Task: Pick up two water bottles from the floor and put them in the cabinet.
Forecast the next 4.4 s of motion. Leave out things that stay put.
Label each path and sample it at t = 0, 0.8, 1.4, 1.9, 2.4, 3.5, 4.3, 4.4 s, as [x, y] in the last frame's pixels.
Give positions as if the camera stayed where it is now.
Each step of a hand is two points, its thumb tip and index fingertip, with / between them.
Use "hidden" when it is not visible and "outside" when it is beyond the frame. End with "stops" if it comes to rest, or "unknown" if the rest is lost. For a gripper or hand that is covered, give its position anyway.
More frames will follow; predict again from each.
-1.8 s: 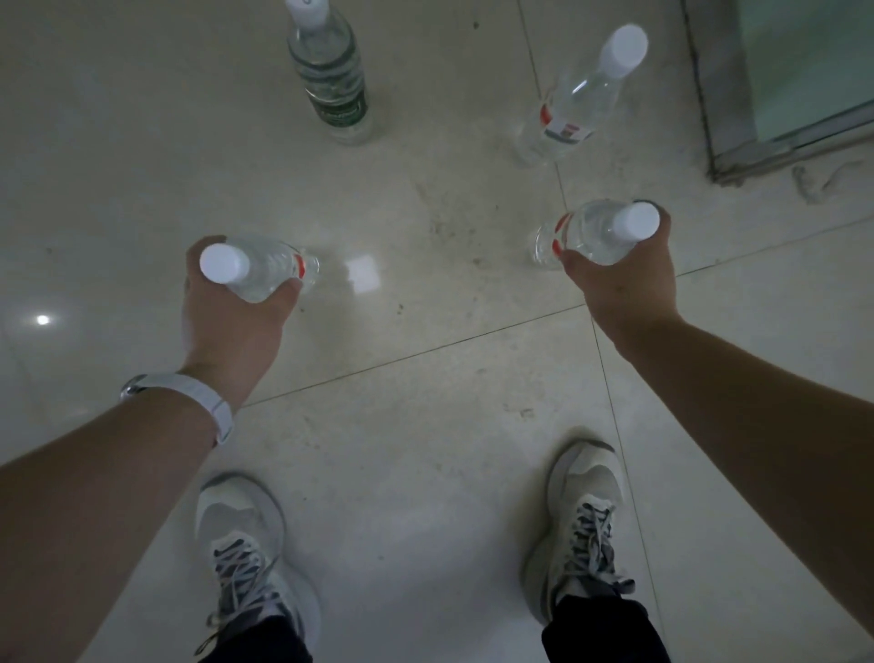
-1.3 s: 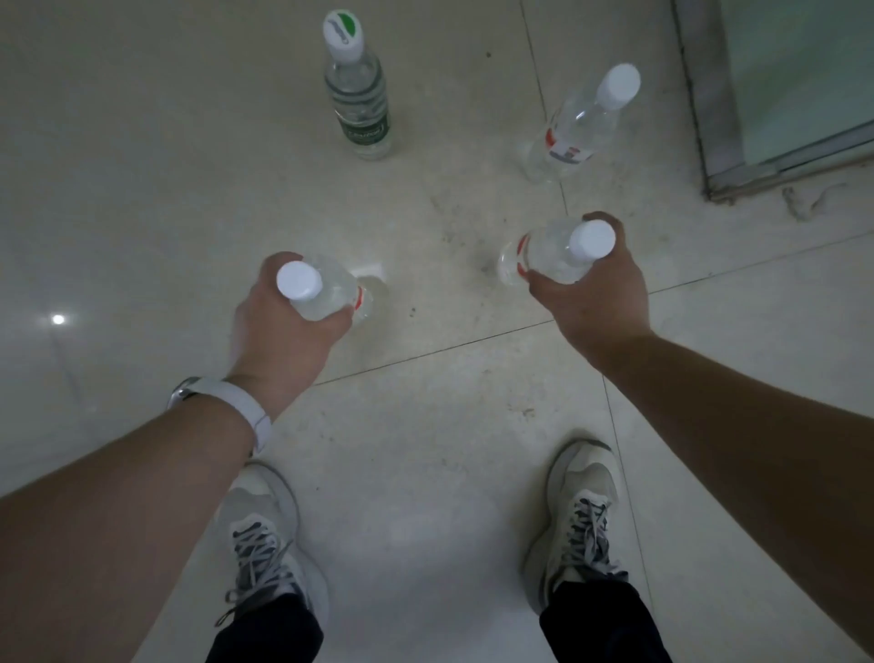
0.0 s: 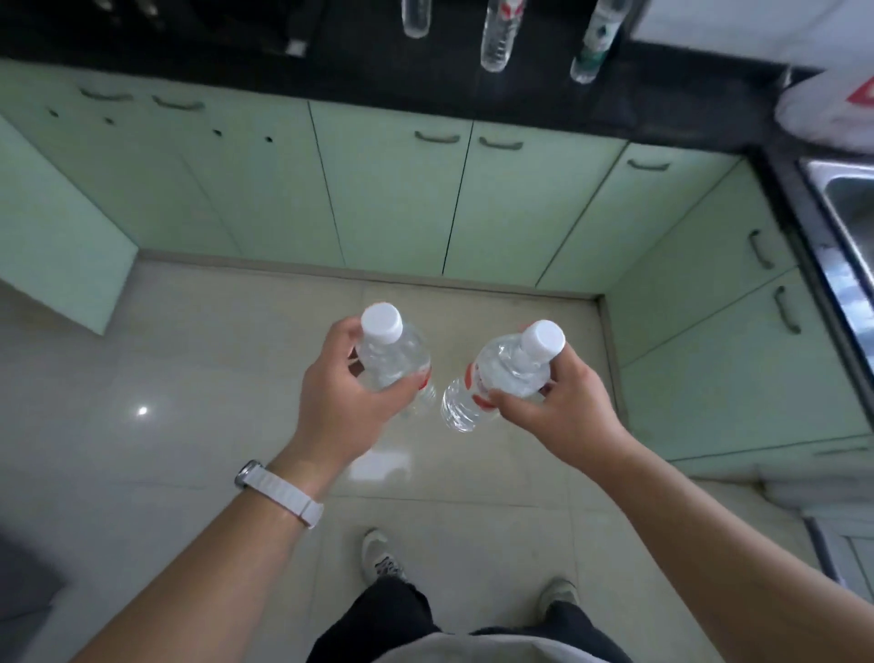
clear water bottle with red label: [397, 364] [152, 147] outside outside outside outside outside outside
clear water bottle with red label: [500, 376] [294, 152] [86, 75] outside outside outside outside outside
left hand: [425, 378]/[388, 325] [188, 163]/[119, 115] outside outside outside outside outside outside
right hand: [489, 398]/[509, 347] [282, 136]/[284, 91] [62, 60]/[49, 13] outside outside outside outside outside

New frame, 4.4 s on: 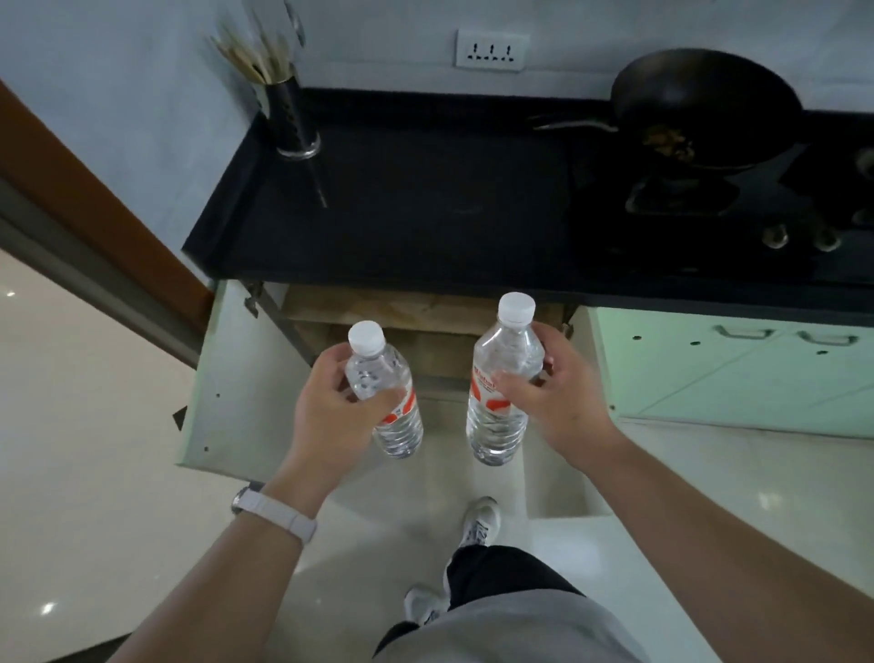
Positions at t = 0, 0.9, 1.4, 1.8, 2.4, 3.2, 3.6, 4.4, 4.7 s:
clear water bottle with red label: [385, 392] [399, 301] [375, 328] [375, 352] [375, 328] [386, 310] [391, 295] [396, 272] [398, 289]
clear water bottle with red label: [503, 380] [464, 315] [419, 335] [413, 357] [415, 328] [433, 306] [435, 299] [432, 279] [432, 289]
left hand: [403, 392]/[367, 349] [414, 339]/[396, 312] [394, 354]/[385, 326] [389, 355]/[382, 331] [389, 308]/[381, 287] [404, 309]/[386, 286] [406, 310]/[396, 293] [406, 285]/[400, 268] [399, 303]/[395, 282]
right hand: [492, 376]/[506, 327] [461, 336]/[481, 316] [432, 350]/[449, 333] [429, 356]/[441, 339] [430, 307]/[440, 297] [429, 316]/[455, 299] [437, 310]/[454, 296] [434, 287]/[440, 276] [435, 302]/[451, 283]

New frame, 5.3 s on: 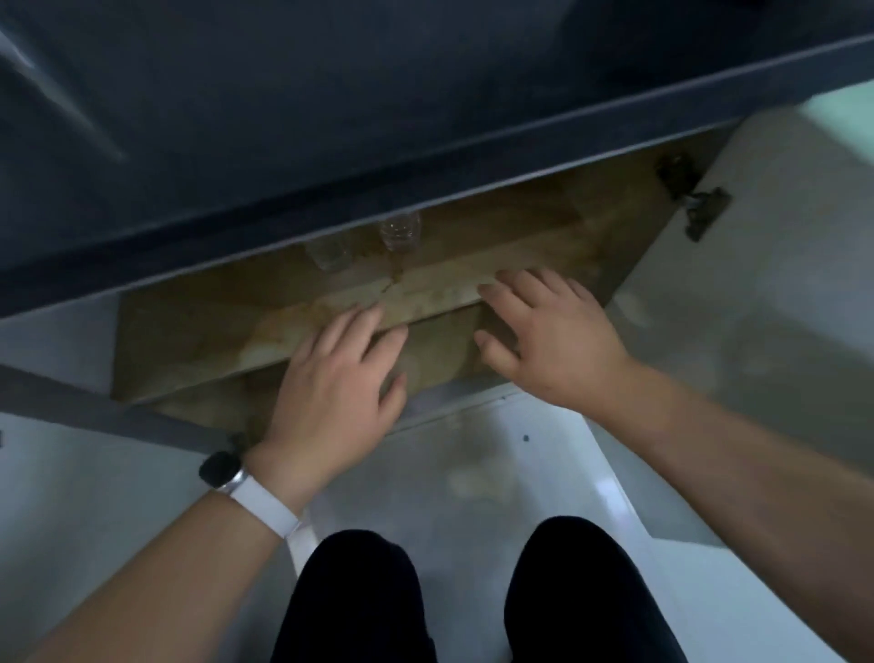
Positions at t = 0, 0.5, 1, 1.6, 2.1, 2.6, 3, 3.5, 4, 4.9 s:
left hand: [394, 377]/[390, 337] [800, 317]/[643, 198] unknown

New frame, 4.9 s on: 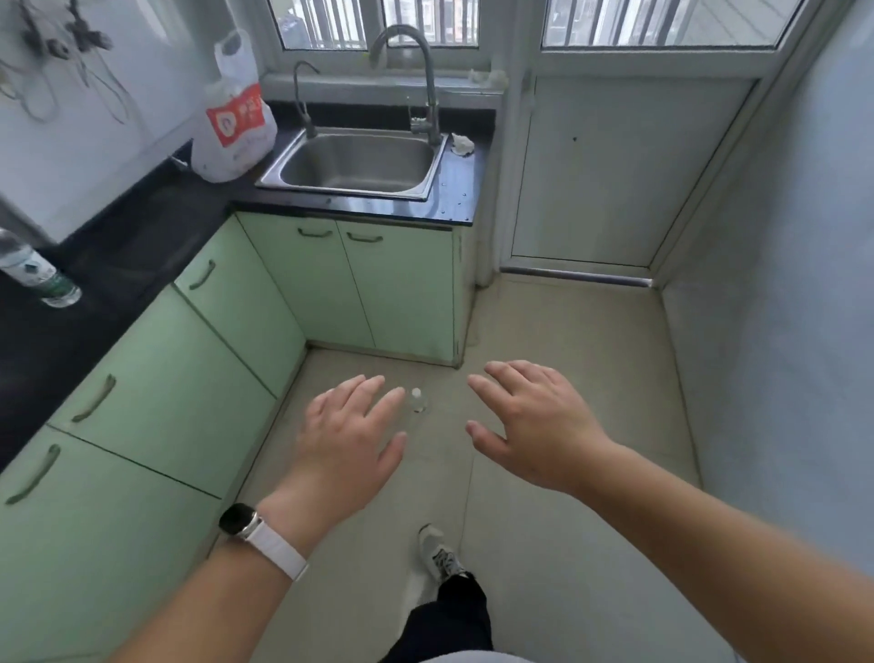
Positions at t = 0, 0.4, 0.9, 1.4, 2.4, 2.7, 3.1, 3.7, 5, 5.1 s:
clear water bottle with green label: [373, 464] [373, 464] [373, 464] [373, 464] [373, 464] [373, 461] [377, 448] [344, 406] outside outside
clear water bottle with red label: [417, 401] [417, 401] [417, 401] [417, 401] [417, 401] [417, 402] [410, 400] [380, 361] [38, 485] outside
left hand: [398, 436]/[388, 404] [361, 330]/[356, 319] [329, 341]/[315, 317] [359, 342]/[342, 340] [390, 456]/[365, 462] [384, 450]/[366, 460] [387, 440]/[370, 445] [356, 396]/[336, 407] outside outside
right hand: [470, 427]/[477, 383] [424, 315]/[430, 289] [378, 288]/[380, 278] [393, 300]/[390, 297] [418, 409]/[415, 391] [418, 413]/[413, 394] [412, 411]/[407, 393] [383, 374]/[371, 353] [36, 491]/outside outside

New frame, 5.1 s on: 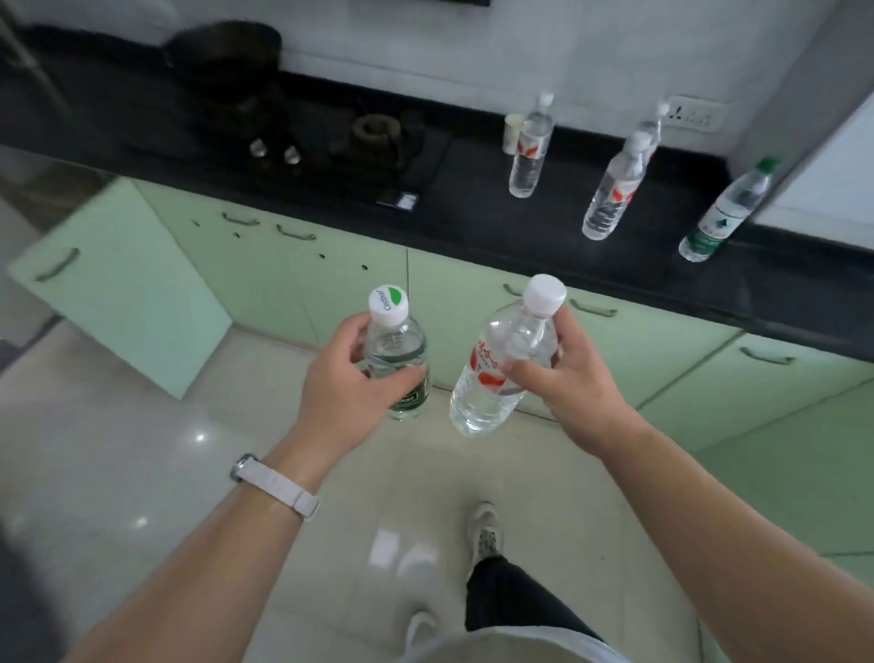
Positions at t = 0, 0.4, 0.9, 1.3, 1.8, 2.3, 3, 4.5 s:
clear water bottle with green label: [397, 355] [288, 268] [93, 272] outside outside outside outside outside
clear water bottle with red label: [504, 358] [373, 243] [199, 201] outside outside outside outside outside
left hand: [424, 370]/[393, 319] [314, 278]/[273, 243] [120, 282]/[66, 262] outside outside outside outside outside
right hand: [501, 365]/[511, 319] [368, 257]/[367, 217] [199, 212]/[193, 181] outside outside outside outside outside

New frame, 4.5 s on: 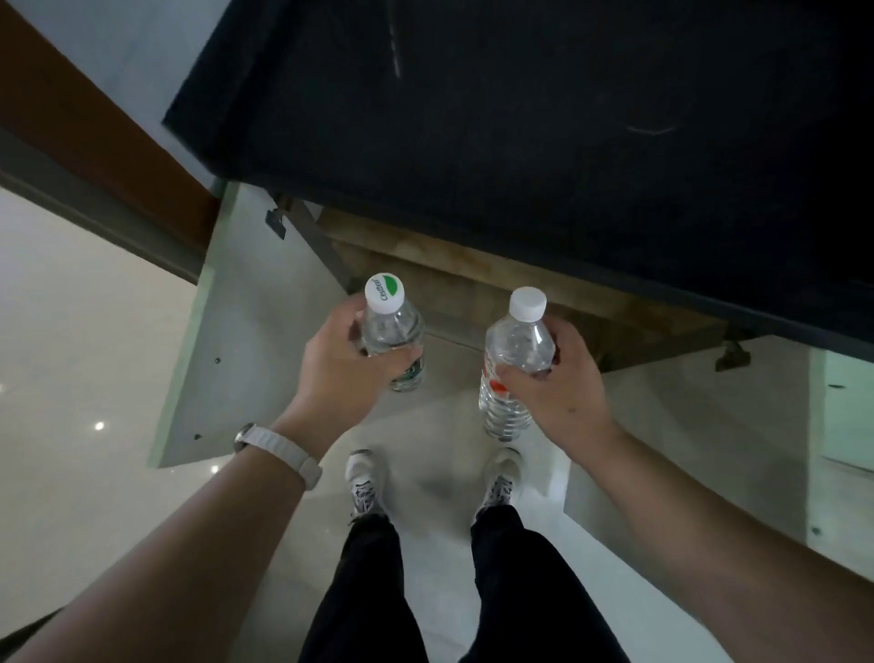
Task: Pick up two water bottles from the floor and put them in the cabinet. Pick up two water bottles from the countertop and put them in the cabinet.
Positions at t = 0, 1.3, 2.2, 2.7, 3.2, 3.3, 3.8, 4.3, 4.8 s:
clear water bottle with green label: [393, 335] [424, 250] [433, 221] [434, 236] [434, 236] [434, 236] hidden hidden hidden
clear water bottle with red label: [515, 364] [487, 278] [489, 251] [490, 254] [490, 254] [490, 254] hidden hidden hidden
left hand: [419, 348]/[382, 301] [437, 234]/[421, 204] [438, 223]/[426, 189] [437, 290]/[437, 264] [411, 331]/[412, 304] [411, 339]/[414, 309] [570, 315]/[577, 251] outside outside
right hand: [493, 367]/[525, 326] [499, 252]/[514, 228] [499, 243]/[515, 214] [475, 301]/[482, 273] [468, 349]/[481, 323] [473, 357]/[486, 329] [699, 373]/[696, 303] outside unknown

